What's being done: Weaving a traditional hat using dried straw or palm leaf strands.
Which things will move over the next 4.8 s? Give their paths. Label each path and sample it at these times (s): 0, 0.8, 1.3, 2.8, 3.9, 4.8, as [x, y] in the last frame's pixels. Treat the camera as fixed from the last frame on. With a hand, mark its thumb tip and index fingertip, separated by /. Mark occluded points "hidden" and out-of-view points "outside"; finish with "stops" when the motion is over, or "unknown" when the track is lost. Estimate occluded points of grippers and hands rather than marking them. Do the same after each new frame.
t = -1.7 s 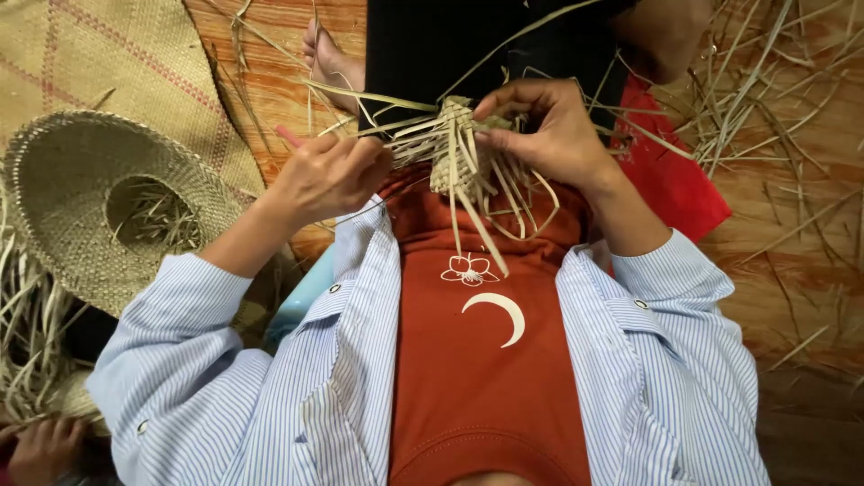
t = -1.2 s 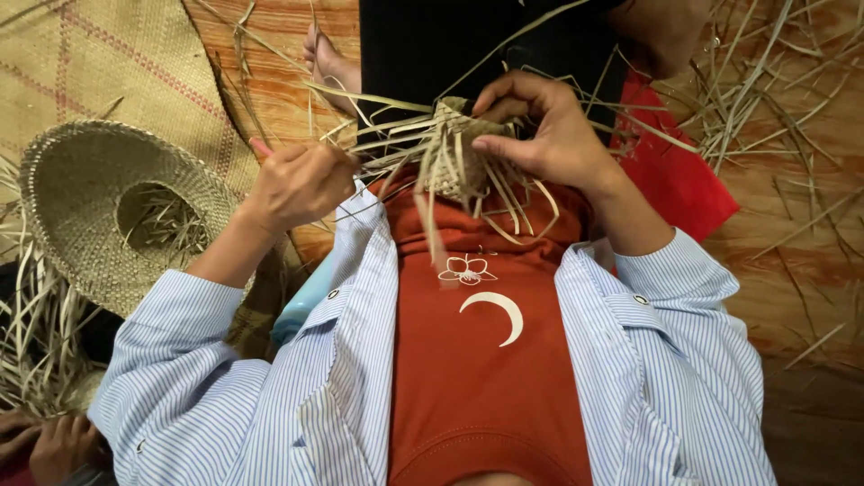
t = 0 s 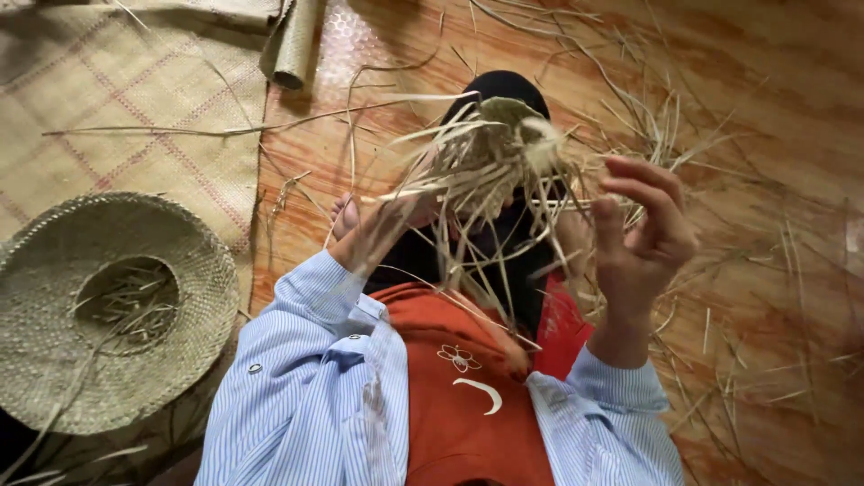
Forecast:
small woven straw piece with loose strands: [493, 151] [486, 256] [471, 284] [466, 285] stops
left hand: [461, 201]/[471, 164] [435, 277]/[455, 248] [453, 288]/[465, 275] [454, 279]/[458, 275] [450, 269]/[457, 268] [444, 274]/[460, 266]
right hand: [594, 196]/[603, 185] [515, 237]/[519, 237] [492, 277]/[490, 273] [482, 275]/[493, 259] [490, 273]/[479, 255] [492, 273]/[495, 277]

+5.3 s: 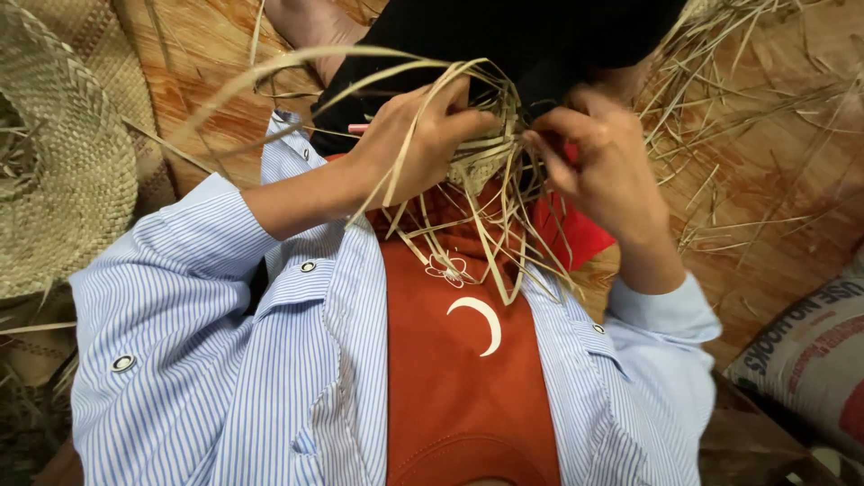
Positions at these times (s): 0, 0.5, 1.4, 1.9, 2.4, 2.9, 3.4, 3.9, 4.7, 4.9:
small woven straw piece with loose strands: [489, 142] [491, 140] [489, 140] [494, 132] [495, 141] [494, 141] [494, 137] [486, 148] [473, 159] [476, 157]
thin pink-handled tool: [359, 130] hidden hidden [368, 137] [368, 140] [373, 113] [378, 83] [384, 50] stops
left hand: [440, 124]/[486, 119] [453, 153]/[467, 143] [482, 141]/[480, 124] [459, 141]/[465, 147] [465, 146]/[472, 143] [457, 144]/[471, 146] [497, 144]/[488, 129] [510, 96]/[495, 93] [486, 115]/[512, 115] [483, 118]/[517, 110]
right hand: [528, 139]/[536, 129] [518, 130]/[528, 112] [506, 136]/[524, 139] [527, 124]/[531, 133] [524, 127]/[526, 140] [523, 128]/[530, 140] [522, 134]/[535, 134] [534, 137]/[542, 139] [507, 147]/[514, 142] [502, 144]/[509, 138]

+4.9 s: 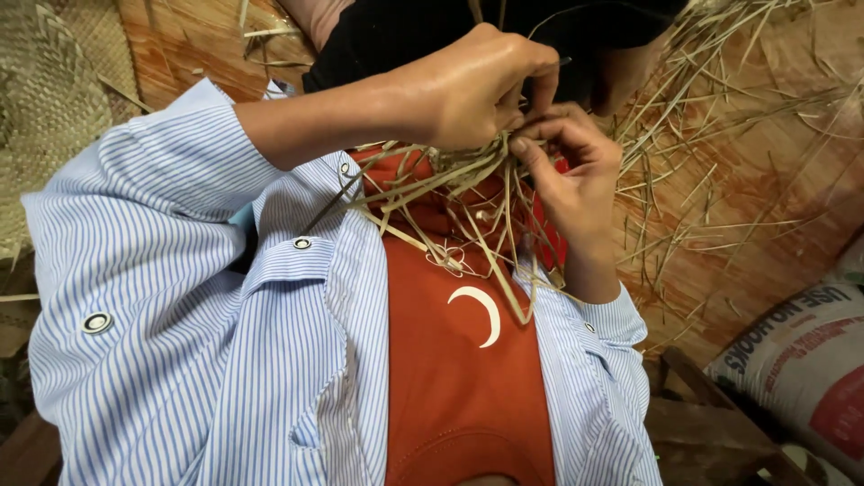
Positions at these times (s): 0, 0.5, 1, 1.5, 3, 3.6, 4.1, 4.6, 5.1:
small woven straw piece with loose strands: [483, 155] [497, 150] [505, 149] [500, 141] [519, 166] [532, 127] [530, 129] [512, 133] [513, 133]
thin pink-handled tool: [405, 40] [408, 42] [412, 33] [371, 26] hidden hidden [387, 131] hidden hidden
left hand: [496, 115]/[531, 110] [481, 118]/[486, 117] [480, 130]/[500, 125] [450, 123]/[468, 120] [467, 175]/[476, 172] [530, 172]/[536, 164] [515, 162]/[497, 159] [501, 115]/[503, 95] [496, 141]/[507, 125]
right hand: [510, 144]/[518, 138] [518, 133]/[537, 106] [515, 149]/[539, 105] [520, 143]/[537, 124] [551, 154]/[555, 129] [531, 131]/[539, 107] [529, 129]/[552, 115] [530, 135]/[524, 106] [537, 153]/[514, 153]

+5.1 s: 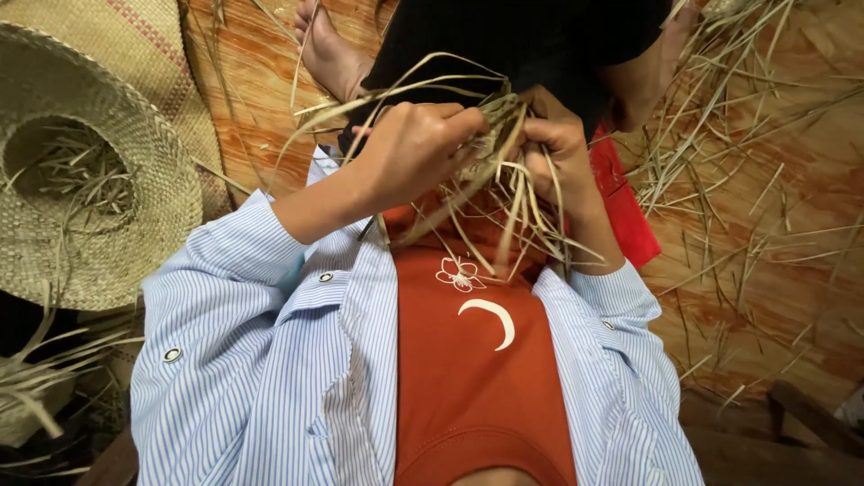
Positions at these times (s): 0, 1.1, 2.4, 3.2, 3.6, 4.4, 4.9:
small woven straw piece with loose strands: [491, 138] [483, 149] [476, 143] [474, 148] [452, 152] [467, 155] [467, 150]
left hand: [473, 149]/[475, 132] [510, 153]/[506, 76] [449, 142]/[441, 142] [455, 135]/[462, 137] [438, 143]/[440, 136] [462, 144]/[450, 136] [455, 141]/[449, 125]
right hand: [527, 153]/[502, 156] [497, 144]/[500, 104] [500, 143]/[508, 114] [499, 144]/[507, 118] [479, 157]/[482, 121] [461, 166]/[473, 146] [506, 142]/[516, 145]

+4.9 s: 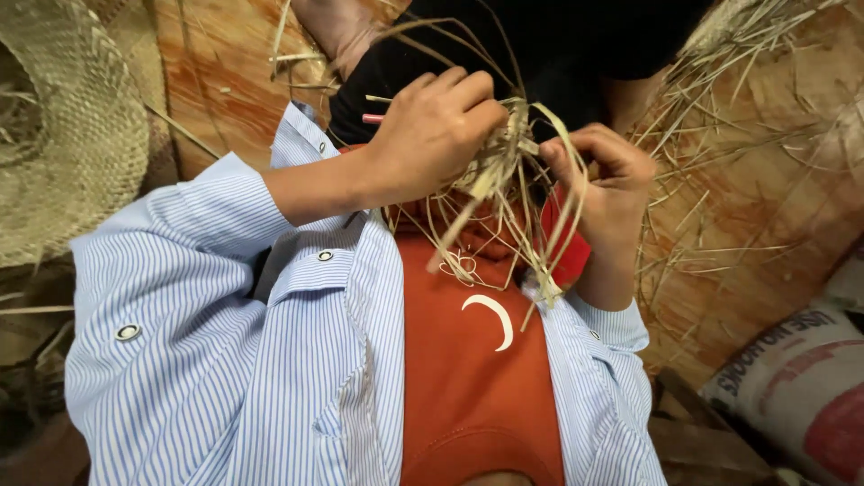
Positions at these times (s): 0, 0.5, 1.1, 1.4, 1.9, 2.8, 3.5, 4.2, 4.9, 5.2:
small woven straw piece with loose strands: [499, 146] [503, 137] [507, 140] [510, 143] [514, 143] [510, 146] [488, 159] [499, 160] [521, 157] [516, 150]
thin pink-handled tool: [373, 119] [379, 120] [385, 124] [387, 126] [389, 131] hidden hidden hidden hidden hidden
left hand: [488, 133]/[488, 116] [482, 121]/[489, 112] [491, 123]/[498, 109] [488, 123]/[506, 108] [480, 134]/[512, 113] [476, 133]/[482, 126] [517, 133]/[532, 129] [532, 121]/[559, 109] [544, 109]/[550, 101] [512, 148]/[504, 143]
right hand: [541, 145]/[549, 150] [542, 132]/[552, 138] [542, 123]/[550, 132] [542, 134]/[548, 134] [532, 141]/[543, 135] [532, 150]/[537, 143] [527, 161]/[534, 157] [530, 155]/[552, 135] [529, 145]/[548, 129] [523, 151]/[539, 143]

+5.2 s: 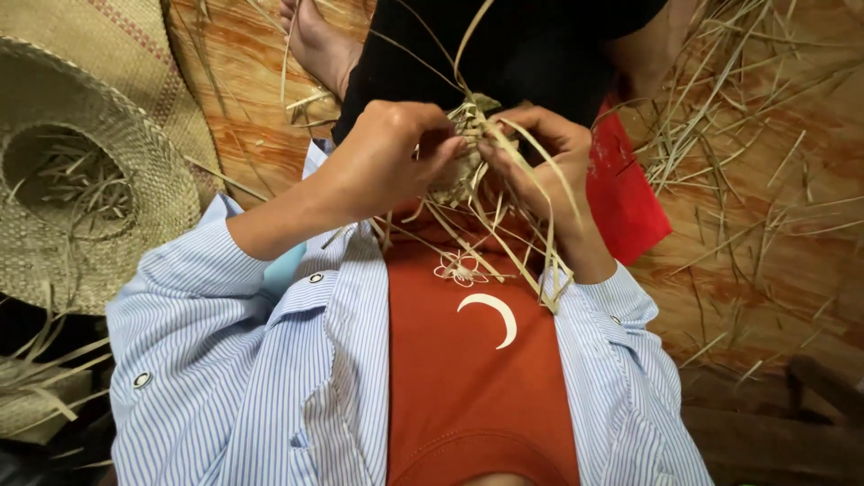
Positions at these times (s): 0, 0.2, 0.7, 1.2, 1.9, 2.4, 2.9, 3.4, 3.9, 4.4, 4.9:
small woven straw piece with loose strands: [466, 146] [471, 144] [461, 152] [461, 152] [470, 149] [472, 145] [478, 134] stops
thin pink-handled tool: hidden hidden hidden hidden hidden [309, 159] [338, 164] [327, 143] [316, 145] [323, 92] [331, 108]
left hand: [455, 146]/[449, 142] [469, 148]/[461, 145] [408, 159]/[391, 153] [386, 148]/[391, 141] [391, 144]/[391, 150] [454, 162]/[435, 135] [467, 185]/[464, 172] [455, 153]/[459, 116] [442, 139]/[445, 131] [452, 129]/[453, 117] [483, 135]/[451, 126]
right hand: [477, 144]/[493, 132] [479, 150]/[492, 139] [491, 143]/[504, 127] [498, 156]/[512, 118] [516, 135]/[514, 120] [497, 157]/[495, 133] [470, 147]/[480, 146] [490, 146]/[491, 119] [486, 150]/[489, 135] [492, 143]/[490, 128] [495, 139]/[498, 122]

